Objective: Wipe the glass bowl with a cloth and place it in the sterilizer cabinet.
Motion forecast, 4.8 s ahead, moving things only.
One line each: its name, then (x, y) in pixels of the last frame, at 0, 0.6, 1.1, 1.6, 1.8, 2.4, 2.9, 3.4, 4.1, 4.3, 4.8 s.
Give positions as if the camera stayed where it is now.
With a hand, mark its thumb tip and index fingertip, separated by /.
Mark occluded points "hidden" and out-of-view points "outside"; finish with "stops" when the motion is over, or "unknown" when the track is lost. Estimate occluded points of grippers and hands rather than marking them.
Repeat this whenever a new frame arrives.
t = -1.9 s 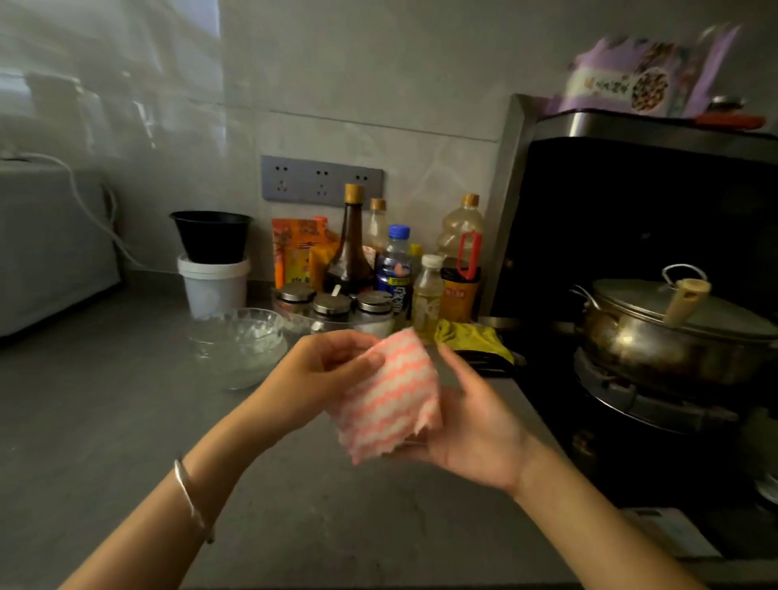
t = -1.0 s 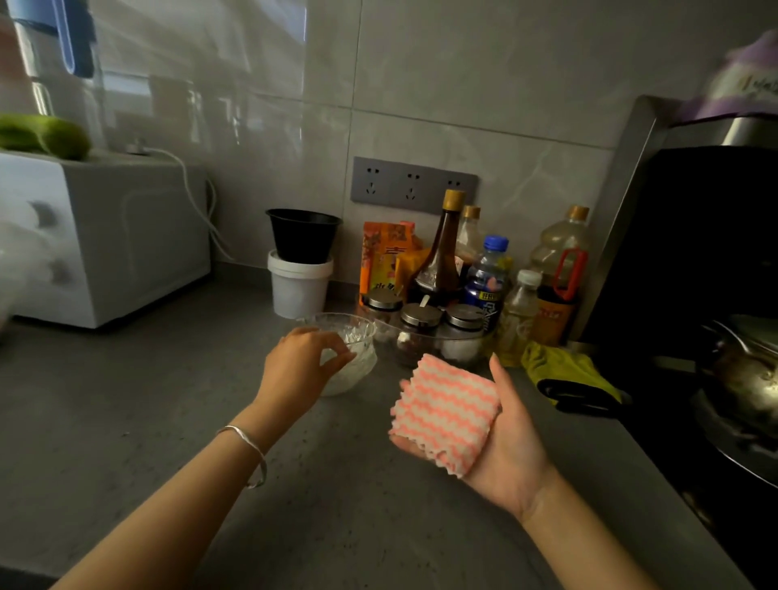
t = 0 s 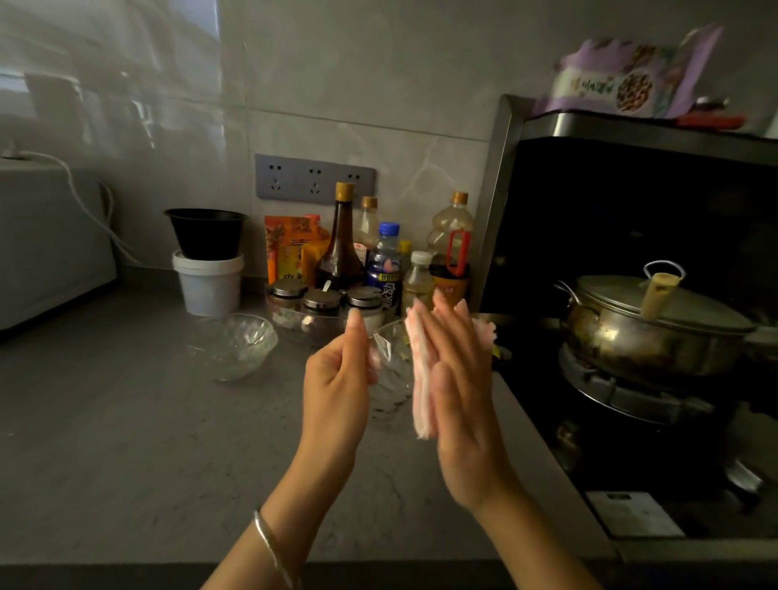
pink and white striped cloth: (428, 362) (390, 352) (395, 335) (458, 358) (432, 364) (431, 329) (431, 337) (409, 320) (422, 361) (431, 369) (442, 359)
clear patterned glass bowl: (397, 369) (394, 374) (390, 378) (407, 379) (404, 394) (404, 378) (406, 380) (400, 384) (409, 402) (390, 386) (397, 379)
left hand: (353, 312)/(371, 373) (368, 317)/(388, 368) (369, 315)/(395, 378) (348, 297)/(384, 339) (379, 298)/(382, 378) (346, 298)/(370, 374) (348, 306)/(361, 382) (365, 306)/(371, 372) (400, 315)/(373, 387) (342, 310)/(352, 369) (336, 309)/(344, 356)
right hand: (430, 353)/(416, 294) (380, 359)/(370, 307) (400, 320)/(378, 291) (460, 302)/(439, 371) (430, 299)/(425, 382) (441, 306)/(416, 271) (437, 301)/(405, 285) (419, 317)/(389, 295) (424, 308)/(418, 385) (447, 355)/(421, 302) (457, 343)/(442, 292)

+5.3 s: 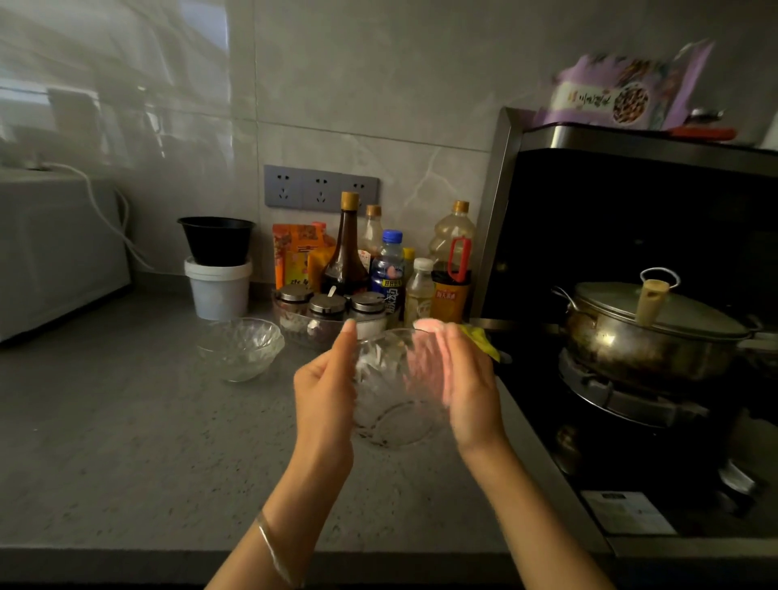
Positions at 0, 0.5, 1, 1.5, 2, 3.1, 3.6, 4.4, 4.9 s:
pink and white striped cloth: (434, 359) (424, 354) (412, 342) (399, 331) (456, 365) (441, 357) (431, 333) (443, 347) (453, 352)
clear patterned glass bowl: (399, 387) (399, 393) (399, 386) (399, 380) (399, 375) (393, 361) (394, 370) (404, 387) (413, 373)
left hand: (357, 317)/(366, 377) (381, 293)/(376, 372) (368, 319)/(389, 365) (357, 309)/(383, 356) (343, 313)/(373, 354) (331, 305)/(359, 354) (337, 315)/(359, 365) (360, 315)/(378, 364) (357, 321)/(365, 378)
right hand: (446, 324)/(412, 328) (425, 306)/(428, 379) (377, 367)/(373, 307) (384, 345)/(372, 300) (465, 313)/(423, 342) (455, 348)/(451, 296) (447, 304)/(426, 280) (467, 334)/(435, 300) (475, 335)/(460, 296)

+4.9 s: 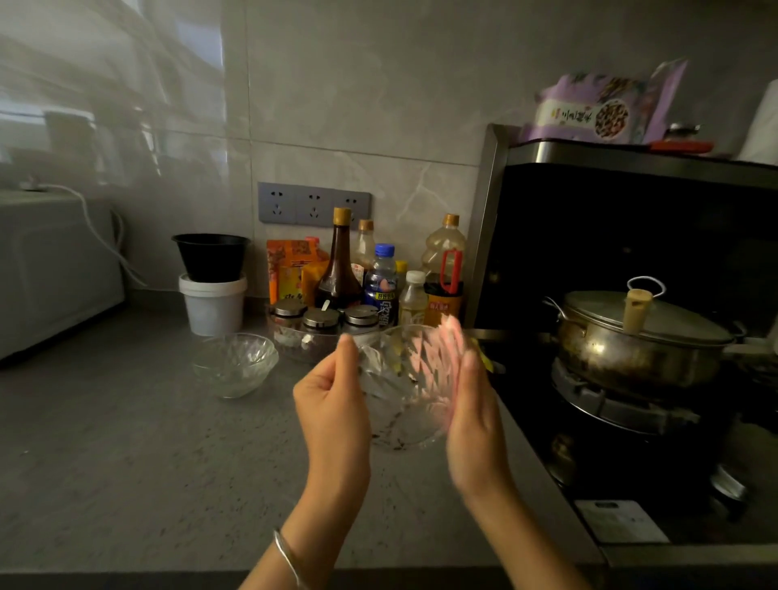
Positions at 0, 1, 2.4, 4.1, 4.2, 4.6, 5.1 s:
pink and white striped cloth: (441, 365) (460, 381) (455, 396) hidden (443, 373) (475, 404) (401, 460)
clear patterned glass bowl: (402, 387) (413, 395) (406, 403) (388, 408) (399, 403) (417, 399) (372, 442)
left hand: (348, 337)/(356, 392) (351, 324)/(391, 375) (345, 332)/(376, 391) (364, 345)/(374, 413) (352, 347)/(368, 409) (348, 349)/(412, 367) (345, 413)/(387, 413)
right hand: (462, 348)/(447, 310) (467, 326)/(440, 366) (462, 345)/(427, 349) unknown

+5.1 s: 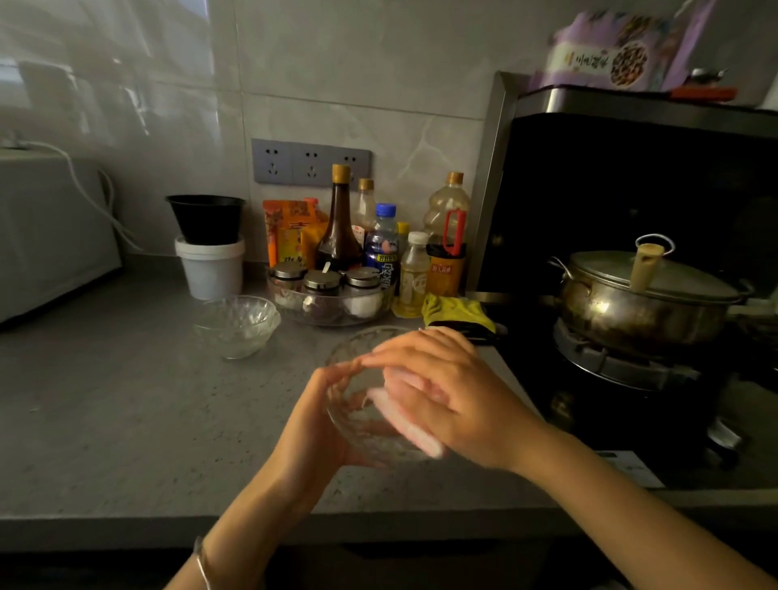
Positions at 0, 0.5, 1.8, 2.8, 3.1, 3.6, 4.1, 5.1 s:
pink and white striped cloth: (407, 411) (376, 442) (406, 406) (399, 407) (365, 413) (370, 416) (369, 422) (390, 368)
clear patterned glass bowl: (377, 395) (376, 393) (376, 384) (378, 390) (387, 374) (395, 375) (386, 374) (376, 388)
left hand: (350, 367)/(392, 368) (334, 388)/(351, 350) (346, 357)/(381, 340) (346, 365)/(383, 341) (347, 358)/(377, 333) (356, 358)/(388, 339) (361, 374)/(385, 337) (344, 343)/(395, 359)
right hand: (389, 370)/(362, 358) (320, 516)/(318, 409) (414, 453)/(391, 429) (413, 438)/(388, 421) (366, 445)/(345, 412) (372, 436)/(357, 420) (347, 422)/(337, 409) (435, 420)/(366, 386)

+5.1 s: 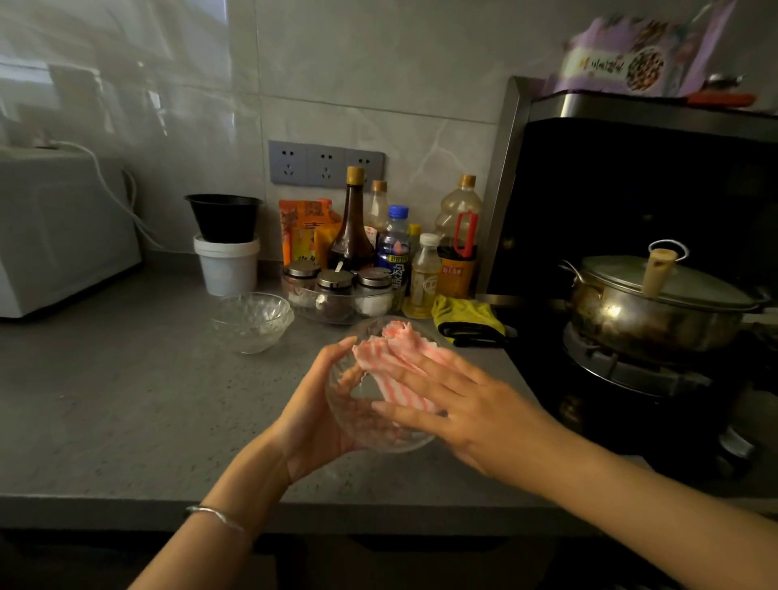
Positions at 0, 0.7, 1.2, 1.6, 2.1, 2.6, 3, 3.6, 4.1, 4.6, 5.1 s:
pink and white striped cloth: (401, 365) (407, 384) (389, 415) (444, 357) (465, 295) (385, 369) (384, 369) (400, 341) (427, 330) (492, 437) (525, 450)
clear patterned glass bowl: (388, 384) (391, 373) (392, 371) (413, 368) (388, 356) (377, 341) (364, 324) (383, 349) (395, 359) (390, 386) (558, 429)
left hand: (358, 340)/(406, 356) (354, 338)/(406, 347) (352, 332)/(401, 345) (356, 322)/(400, 329) (338, 304)/(383, 317) (330, 316)/(370, 337) (305, 305)/(340, 331) (352, 305)/(399, 332) (346, 309)/(384, 351) (350, 334)/(364, 368) (550, 367)/(542, 396)
right hand: (444, 418)/(378, 382) (362, 447)/(382, 348) (368, 423)/(345, 382) (437, 361)/(423, 337) (475, 289)/(433, 272) (382, 386)/(375, 323) (375, 390)/(387, 319) (402, 331)/(394, 277) (429, 308)/(402, 285) (484, 416)/(469, 401) (602, 384)/(561, 370)

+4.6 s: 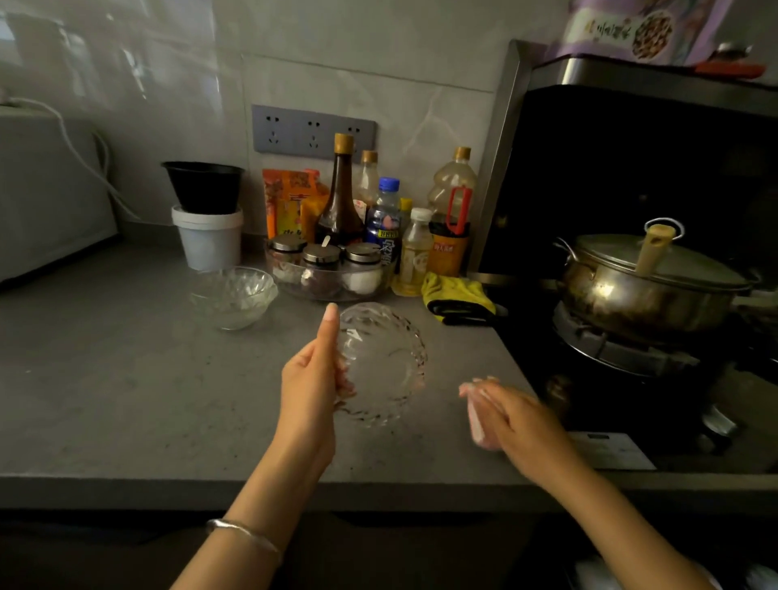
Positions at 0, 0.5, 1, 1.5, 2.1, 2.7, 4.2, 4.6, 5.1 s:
pink and white striped cloth: (480, 416) (513, 430) (553, 447) hidden hidden hidden (503, 433) (511, 436) (409, 342)
clear patterned glass bowl: (376, 364) (549, 409) outside outside outside outside hidden hidden hidden
left hand: (334, 309)/(349, 345) (543, 345)/(533, 375) outside outside/(730, 572) outside outside (480, 424)/(478, 401) (486, 421)/(485, 367) (384, 310)/(389, 304)
right hand: (472, 395)/(458, 380) (596, 363)/(553, 349) outside outside outside outside (498, 424)/(489, 390) (493, 443)/(498, 420) (423, 323)/(404, 309)

